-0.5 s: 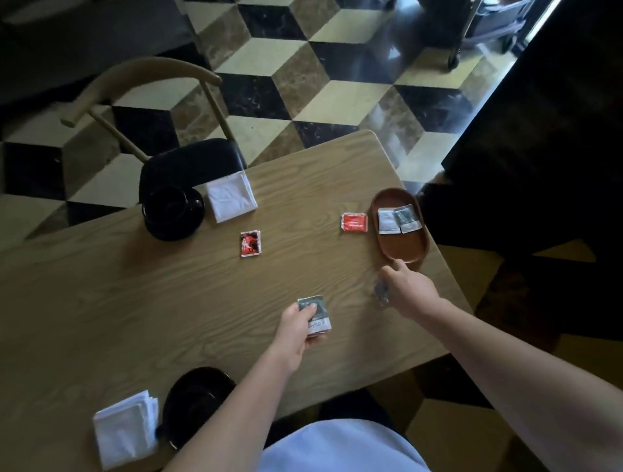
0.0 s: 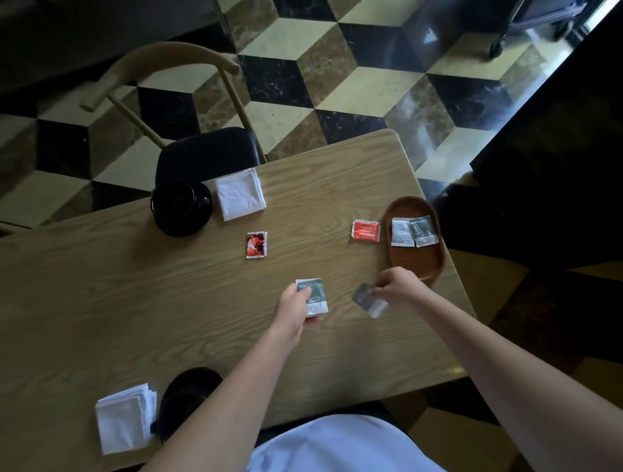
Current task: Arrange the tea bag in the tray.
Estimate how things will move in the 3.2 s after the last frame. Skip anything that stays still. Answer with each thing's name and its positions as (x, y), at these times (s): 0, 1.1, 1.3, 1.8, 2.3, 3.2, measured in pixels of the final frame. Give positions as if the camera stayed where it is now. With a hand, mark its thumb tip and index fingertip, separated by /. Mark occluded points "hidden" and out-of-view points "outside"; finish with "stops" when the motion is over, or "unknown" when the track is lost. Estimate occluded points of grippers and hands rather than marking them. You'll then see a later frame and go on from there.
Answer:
stack of green-and-white tea bags: (311, 297) (254, 248) (254, 251) (257, 249) (364, 252) (409, 248)
green-and-white tea bag: (370, 300) (262, 238) (262, 243) (262, 242) (367, 237) (414, 243)
red tea bag: (366, 231) (357, 225) (359, 227) (355, 231) (381, 246) (418, 259)
left hand: (309, 290)/(317, 287) (261, 240)/(243, 238) (262, 245)/(249, 241) (260, 244)/(251, 239) (377, 245)/(365, 237) (407, 215)/(399, 214)
right hand: (371, 294)/(381, 299) (356, 227)/(360, 223) (359, 229)/(364, 223) (352, 228)/(360, 222) (377, 234)/(380, 242) (429, 248)/(443, 259)

